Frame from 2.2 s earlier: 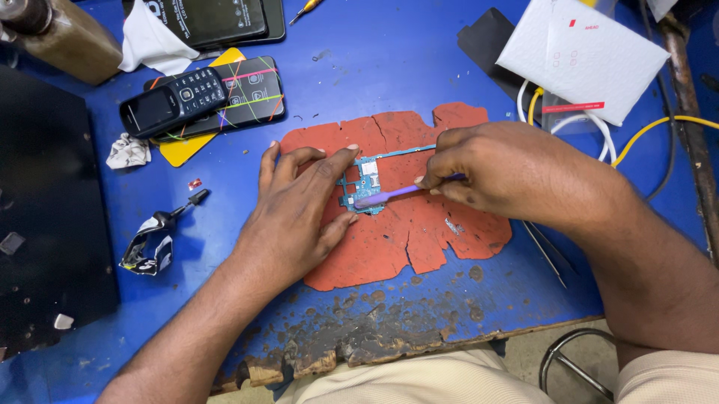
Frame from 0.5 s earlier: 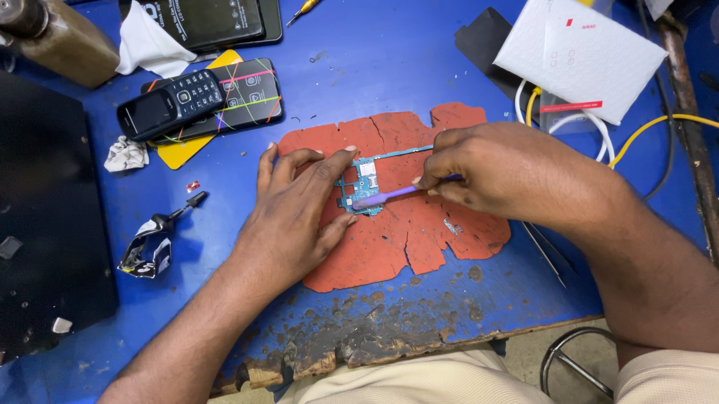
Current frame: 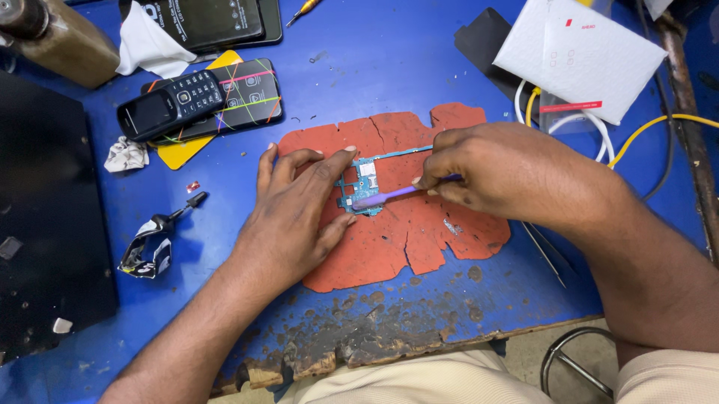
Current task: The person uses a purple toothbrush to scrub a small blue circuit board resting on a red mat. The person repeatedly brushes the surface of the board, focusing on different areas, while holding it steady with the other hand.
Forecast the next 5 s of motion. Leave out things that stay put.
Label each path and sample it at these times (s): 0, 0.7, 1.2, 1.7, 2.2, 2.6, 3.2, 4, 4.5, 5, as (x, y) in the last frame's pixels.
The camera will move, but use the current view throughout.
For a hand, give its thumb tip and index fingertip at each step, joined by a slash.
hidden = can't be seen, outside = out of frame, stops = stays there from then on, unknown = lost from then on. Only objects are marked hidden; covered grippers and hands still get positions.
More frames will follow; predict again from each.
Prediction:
purple toothbrush: (395, 194) (395, 194) (395, 194) (395, 194) (395, 193) (396, 194) (403, 190) (404, 183) (405, 184) (405, 136)
left hand: (348, 224)/(350, 148) (349, 224)/(349, 148) (349, 224)/(350, 148) (349, 224)/(350, 149) (349, 224)/(349, 148) (348, 223)/(349, 149) (350, 223)/(352, 149) (349, 221)/(347, 148) (297, 183)/(283, 201) (164, 113)/(232, 58)
right hand: (435, 203)/(423, 186) (435, 204)/(422, 186) (438, 202)/(422, 185) (436, 203)/(423, 186) (437, 202)/(423, 186) (441, 201)/(423, 186) (446, 200)/(429, 182) (446, 190)/(426, 174) (440, 183)/(426, 168) (443, 146)/(431, 126)

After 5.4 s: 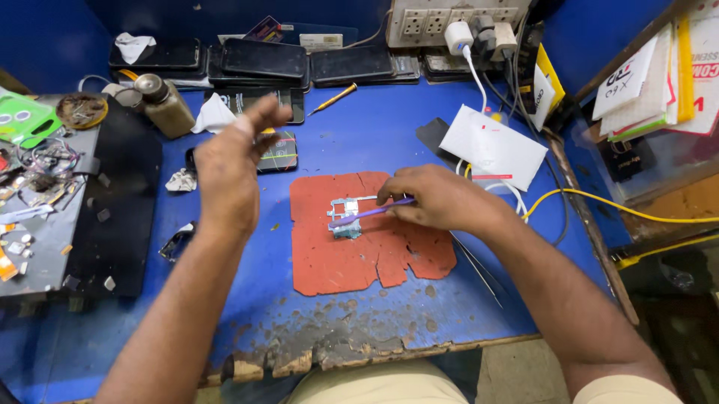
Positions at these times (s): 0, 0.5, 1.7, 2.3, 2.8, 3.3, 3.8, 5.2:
purple toothbrush: (368, 213) (373, 209) (373, 225) (376, 229) (352, 231) (369, 224) (369, 202) (364, 218)
left hand: (246, 122)/(274, 105) (327, 203)/(327, 180) (335, 247)/(336, 200) (330, 250)/(334, 204) (327, 252)/(329, 206) (319, 248)/(320, 201) (302, 196)/(313, 171) (320, 221)/(329, 205)
right hand: (393, 215)/(381, 200) (401, 215)/(396, 201) (400, 235)/(395, 229) (401, 238)/(389, 229) (383, 238)/(376, 228) (399, 230)/(386, 216) (404, 209)/(392, 195) (391, 228)/(378, 220)

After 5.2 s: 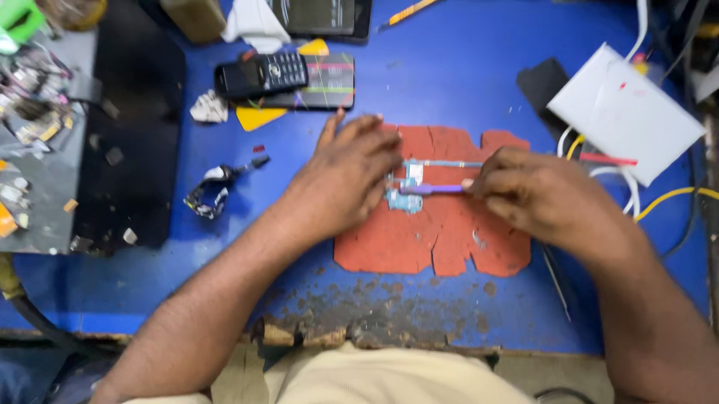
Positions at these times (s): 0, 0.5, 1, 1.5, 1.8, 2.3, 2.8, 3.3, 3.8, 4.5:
purple toothbrush: (440, 190) (416, 190) (437, 174) (425, 187) (428, 196) (452, 184) (451, 186) (432, 190) (437, 186) (429, 191)
left hand: (382, 183)/(395, 163) (374, 175)/(391, 159) (364, 144)/(384, 103) (381, 167)/(394, 142) (389, 174)/(400, 162) (390, 170)/(412, 158) (385, 172)/(406, 157) (383, 172)/(408, 155) (385, 174)/(407, 158) (388, 177)/(408, 157)
right hand: (474, 209)/(458, 195) (471, 203)/(462, 190) (479, 192)/(467, 176) (483, 200)/(475, 186) (479, 208)/(465, 195) (487, 207)/(478, 192) (488, 203)/(473, 191) stops

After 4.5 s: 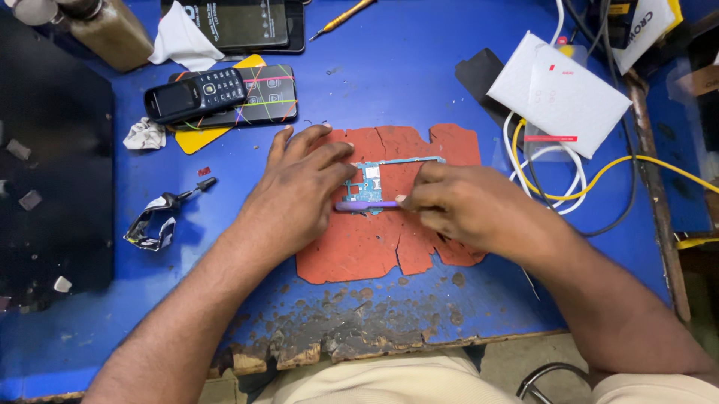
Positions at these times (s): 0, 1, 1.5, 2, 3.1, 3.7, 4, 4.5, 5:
purple toothbrush: (376, 204) (393, 203) (381, 204) (396, 201) (394, 176) (395, 191) (390, 193) (379, 194) (396, 192)
left hand: (334, 194)/(352, 171) (328, 192)/(352, 172) (332, 192)/(351, 172) (329, 193)/(352, 173) (338, 181)/(347, 158) (329, 178)/(349, 157) (325, 180)/(350, 158) stops
right hand: (436, 214)/(421, 204) (437, 212)/(418, 201) (433, 215)/(422, 205) (435, 216)/(420, 203) (435, 186)/(425, 170) (434, 201)/(421, 191) (438, 198)/(417, 188) (433, 202)/(419, 192) (438, 202)/(423, 193)

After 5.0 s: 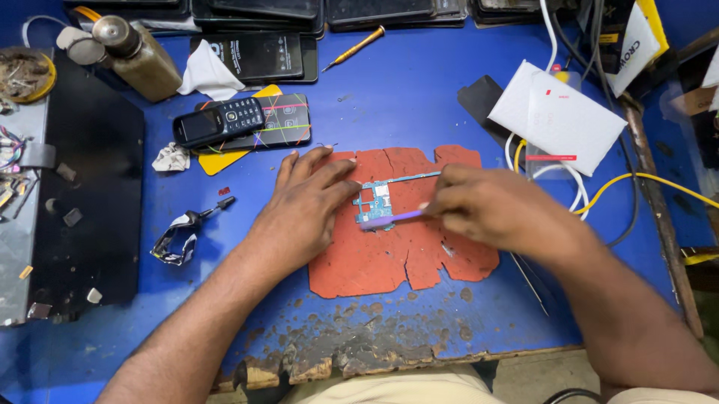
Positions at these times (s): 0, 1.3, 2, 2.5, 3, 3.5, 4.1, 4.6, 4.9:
purple toothbrush: (400, 217) (409, 206) (405, 208) (386, 210) (397, 203) (388, 203) (382, 193) (417, 189) (421, 186)
left hand: (331, 209)/(356, 185) (332, 211)/(353, 188) (338, 211)/(354, 189) (336, 201)/(346, 186) (330, 202)/(339, 195) (336, 196)/(341, 191) (340, 193)/(344, 182) (351, 203)/(355, 189) (370, 230)/(363, 171)
right hand: (440, 226)/(426, 218) (440, 221)/(426, 209) (442, 223)/(430, 213) (431, 217)/(420, 204) (433, 211)/(415, 198) (435, 208)/(417, 197) (433, 209)/(426, 198) (453, 194)/(447, 179) (458, 190)/(451, 175)

